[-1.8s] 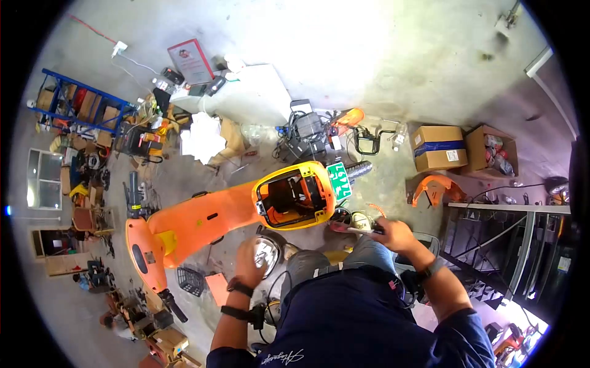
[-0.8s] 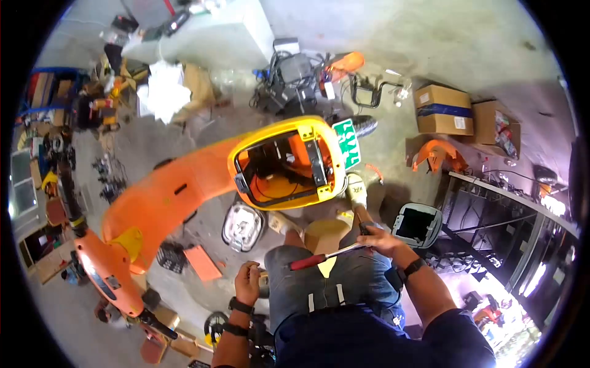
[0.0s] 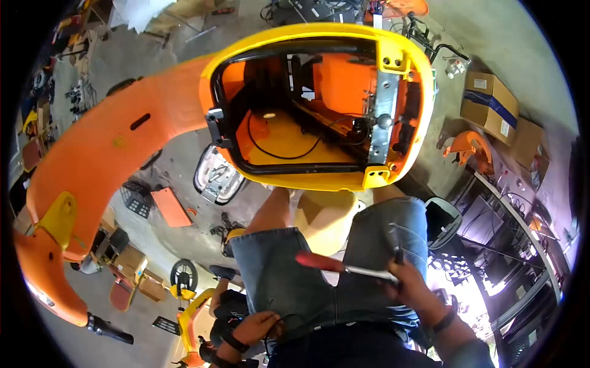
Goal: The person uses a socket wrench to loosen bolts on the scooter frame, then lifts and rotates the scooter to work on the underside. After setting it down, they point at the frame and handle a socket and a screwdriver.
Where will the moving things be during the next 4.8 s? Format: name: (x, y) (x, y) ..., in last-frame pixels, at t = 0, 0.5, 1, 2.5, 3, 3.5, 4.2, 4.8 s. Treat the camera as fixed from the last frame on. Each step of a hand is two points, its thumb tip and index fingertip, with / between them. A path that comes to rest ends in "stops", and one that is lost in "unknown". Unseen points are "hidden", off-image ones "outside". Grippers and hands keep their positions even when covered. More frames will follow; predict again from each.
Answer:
red-handled ratchet wrench: (344, 267) hidden hidden (416, 278) (403, 254) (395, 239) (390, 179) hidden
left hand: (277, 314)/(281, 321) (295, 193)/(287, 179) (261, 178)/(256, 167) (431, 277)/(439, 268) (411, 244)/(420, 235) (280, 173)/(273, 152) (291, 170)/(283, 159) (304, 189)/(297, 183)
right hand: (391, 264)/(388, 269) (339, 207)/(331, 199) (332, 206)/(323, 196) (404, 295)/(410, 263) (454, 326)/(461, 318) (390, 250)/(394, 244) (380, 192)/(387, 186) (434, 229)/(438, 224)

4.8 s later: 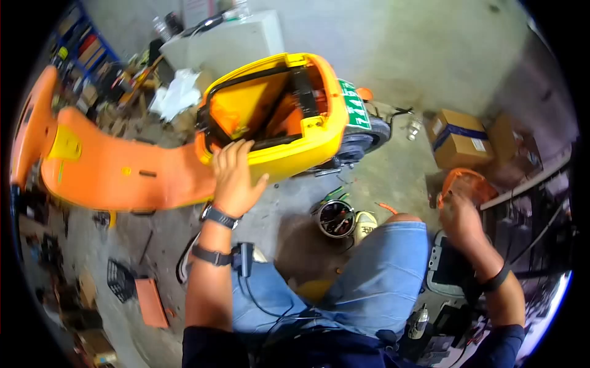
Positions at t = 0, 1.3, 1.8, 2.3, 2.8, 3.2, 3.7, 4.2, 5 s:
scooter seat with white underside: (189, 262) (189, 262) (210, 264) (222, 279) (220, 282) (215, 283) hidden hidden hidden
left hand: (263, 173)/(249, 139) (105, 207)/(101, 202) (222, 297)/(212, 292) (245, 296)/(241, 296) (244, 289)/(241, 291) (214, 285)/(214, 286) (184, 171)/(183, 154) (302, 160)/(296, 147) (272, 160)/(277, 138)
right hand: (444, 210)/(445, 204) (340, 209)/(340, 203) (343, 209)/(342, 204) (324, 216)/(324, 209) (341, 216)/(340, 210) (418, 169)/(410, 169) (467, 248)/(466, 246) (422, 292)/(421, 289) (381, 339)/(381, 338)

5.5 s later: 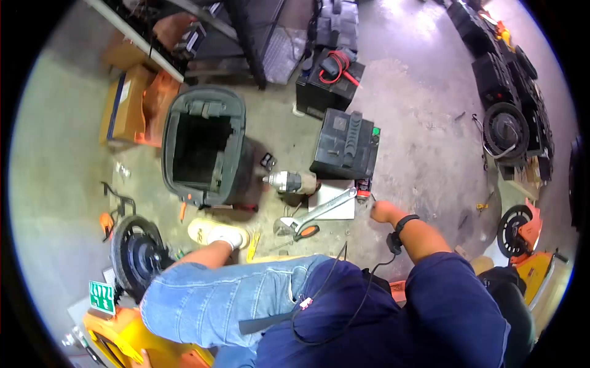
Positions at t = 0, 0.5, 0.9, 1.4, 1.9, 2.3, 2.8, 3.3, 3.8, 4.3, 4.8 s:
black and orange screwdriver: (301, 236) (295, 239) (297, 229) hidden hidden hidden (236, 265) hidden hidden outside (115, 353)
left hand: (143, 348)/(135, 345) (141, 350)/(138, 348) (142, 350)/(137, 349) (142, 349)/(136, 348) (141, 349)/(136, 348) (142, 349)/(138, 348) (143, 349)/(137, 348) (142, 354)/(137, 353) (132, 355)/(119, 355) stops
right hand: (376, 211)/(375, 209) (310, 238)/(307, 231) (314, 228)/(315, 224) (331, 198)/(329, 193) (320, 192)/(318, 179) (317, 187)/(323, 182) (304, 203)/(300, 190) (92, 332)/(83, 316) (96, 335)/(91, 328) (122, 344)/(111, 343) (96, 313)/(95, 308)

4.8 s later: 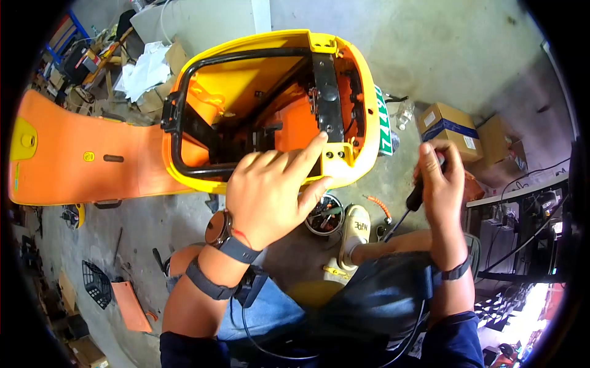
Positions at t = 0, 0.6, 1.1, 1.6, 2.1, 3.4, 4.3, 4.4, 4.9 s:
black and orange screwdriver: (410, 206) (327, 244) (308, 244) (312, 239) (316, 238) (316, 238) (316, 238) (316, 238) hidden
long chrome socket: hidden hidden hidden hidden hidden hidden (329, 208) (331, 207) (363, 205)
left hand: (322, 177)/(321, 136) (323, 170)/(326, 136) (326, 171)/(328, 135) (326, 168)/(322, 135) (334, 171)/(326, 132) (331, 170)/(323, 134) (327, 169)/(328, 133) (328, 170)/(329, 134) (322, 174)/(323, 136)
right hand: (420, 149)/(421, 146) (328, 213)/(337, 213) (319, 240)/(318, 247) (322, 241)/(318, 243) (337, 227)/(344, 224) (327, 217)/(332, 221) (328, 208)/(333, 202) (328, 206)/(333, 198) (358, 207)/(358, 188)

